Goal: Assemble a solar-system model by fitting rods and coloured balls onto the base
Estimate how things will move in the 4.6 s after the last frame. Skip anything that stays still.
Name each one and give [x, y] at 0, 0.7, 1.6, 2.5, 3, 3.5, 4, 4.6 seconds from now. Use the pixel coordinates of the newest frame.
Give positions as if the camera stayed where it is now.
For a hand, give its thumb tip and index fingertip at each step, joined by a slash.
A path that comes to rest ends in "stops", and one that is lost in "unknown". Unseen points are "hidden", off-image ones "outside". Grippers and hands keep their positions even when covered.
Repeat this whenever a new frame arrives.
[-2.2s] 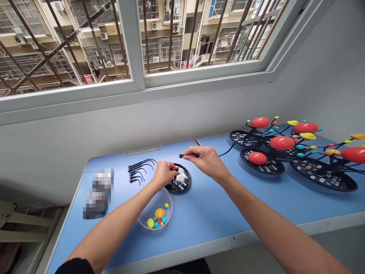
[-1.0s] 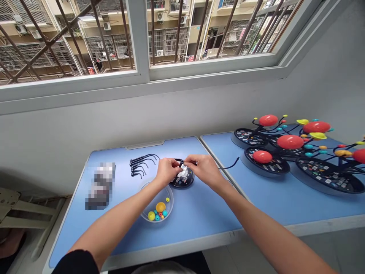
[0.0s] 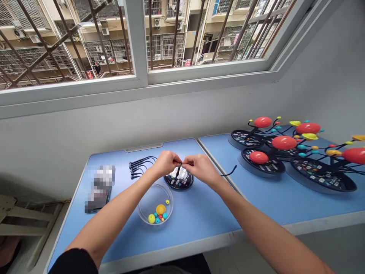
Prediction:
longest curved black rod: [220, 176] [207, 161] [198, 169] [187, 163] stops
long curved black rod: [144, 158] [144, 158] [144, 158] [139, 147] [219, 195] [207, 169] [190, 153] [181, 147]
left hand: [178, 165]/[183, 165] [177, 165]/[180, 164] [171, 173]/[174, 168] [133, 159]/[133, 160] [160, 197]/[162, 194] [180, 176]/[181, 169] [176, 164]/[176, 163] [169, 159]/[169, 159]
right hand: [184, 166]/[183, 171] [183, 163]/[179, 167] [186, 171]/[183, 175] [189, 194]/[188, 198] [205, 202]/[201, 200] [196, 170]/[193, 169] [187, 189]/[186, 191] [191, 173]/[188, 171]

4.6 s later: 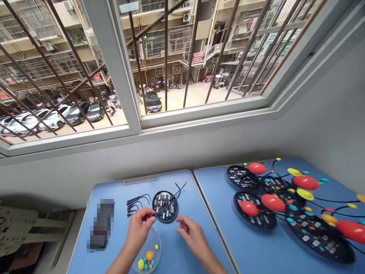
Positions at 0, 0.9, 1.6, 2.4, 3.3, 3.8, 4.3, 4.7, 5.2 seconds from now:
long curved black rod: [170, 201] [173, 188] [177, 185] [179, 189] [181, 189] [180, 192] [178, 196] stops
left hand: [157, 219]/[157, 217] [165, 204]/[165, 203] [165, 200]/[166, 198] [166, 201]/[169, 201] [167, 205]/[169, 202] [160, 190]/[162, 183] unknown
right hand: [179, 227]/[176, 224] [186, 219]/[188, 227] [190, 235]/[190, 241] [180, 223]/[181, 228] unknown

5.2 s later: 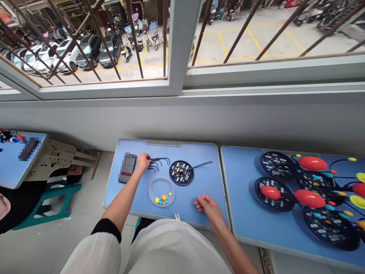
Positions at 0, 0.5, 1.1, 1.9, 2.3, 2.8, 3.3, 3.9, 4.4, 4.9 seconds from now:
medium-long curved black rod: [160, 158] [198, 183] [189, 163] [196, 165] stops
left hand: [150, 160]/[152, 159] [187, 194]/[186, 193] [183, 173]/[183, 171] [183, 173]/[187, 171] [184, 172]/[187, 171] [183, 172]/[187, 171] [183, 173]/[187, 172] [183, 173]/[188, 174] stops
right hand: [196, 195]/[199, 202] [192, 190]/[191, 191] [203, 188]/[199, 192] [199, 184]/[196, 186] [188, 169]/[188, 172] stops

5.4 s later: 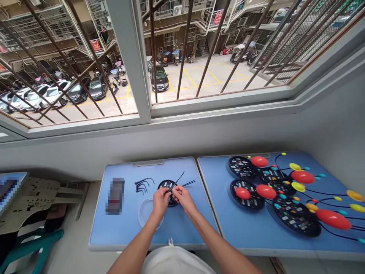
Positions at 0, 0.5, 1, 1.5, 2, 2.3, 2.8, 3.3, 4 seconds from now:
medium-long curved black rod: [178, 180] [178, 179] [179, 188] [184, 191] stops
medium curved black rod: [145, 179] [145, 179] [145, 179] [145, 179] [145, 179] [145, 179] [145, 179] [143, 176] [181, 191]
left hand: [168, 192]/[171, 191] [170, 191]/[172, 191] [169, 193]/[173, 191] [170, 193]/[173, 192] [168, 195]/[172, 195] [169, 194]/[173, 194] [134, 185]/[136, 183] [135, 183]/[137, 183] [173, 207]/[173, 206]
right hand: [171, 188]/[173, 192] [168, 188]/[168, 192] [169, 189]/[168, 190] [175, 194]/[175, 194] [175, 193]/[174, 196] [176, 195]/[177, 201] [185, 205]/[188, 210] [184, 206]/[187, 211] [176, 199]/[176, 200]

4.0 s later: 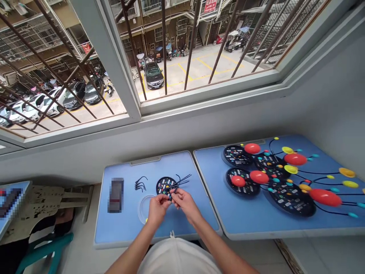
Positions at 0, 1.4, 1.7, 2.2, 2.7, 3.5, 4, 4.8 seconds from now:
medium-short curved black rod: [141, 178] [141, 178] [141, 178] [141, 178] [142, 178] [173, 203] [172, 188] [172, 188]
left hand: [170, 201]/[170, 200] [165, 189]/[170, 188] [165, 190]/[169, 188] [166, 190]/[170, 189] [136, 182]/[136, 181] [175, 211]/[174, 209] [165, 191]/[168, 189] [165, 190]/[170, 190]
right hand: [171, 194]/[172, 194] [176, 192]/[176, 193] [173, 186]/[174, 189] [173, 191]/[175, 196] [176, 199]/[179, 202] [171, 201]/[173, 205] [178, 200]/[178, 204] [177, 201]/[177, 205]

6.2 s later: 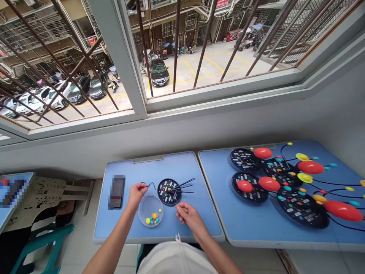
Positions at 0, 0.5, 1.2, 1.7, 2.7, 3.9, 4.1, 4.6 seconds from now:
short curved black rod: [151, 184] [175, 206] [175, 189] [174, 189] [173, 191] [175, 191] stops
left hand: [149, 188]/[149, 188] [177, 210]/[173, 208] [168, 191]/[171, 190] [169, 191]/[171, 190] [169, 193]/[171, 192] [169, 195]/[173, 194] [159, 192]/[163, 189] [137, 185]/[138, 185]
right hand: [175, 206]/[176, 209] [175, 206]/[177, 206] [182, 200]/[181, 200] [177, 193]/[175, 192] [173, 196]/[170, 196] [175, 196]/[176, 193] [178, 199]/[180, 198] [180, 203]/[181, 204]

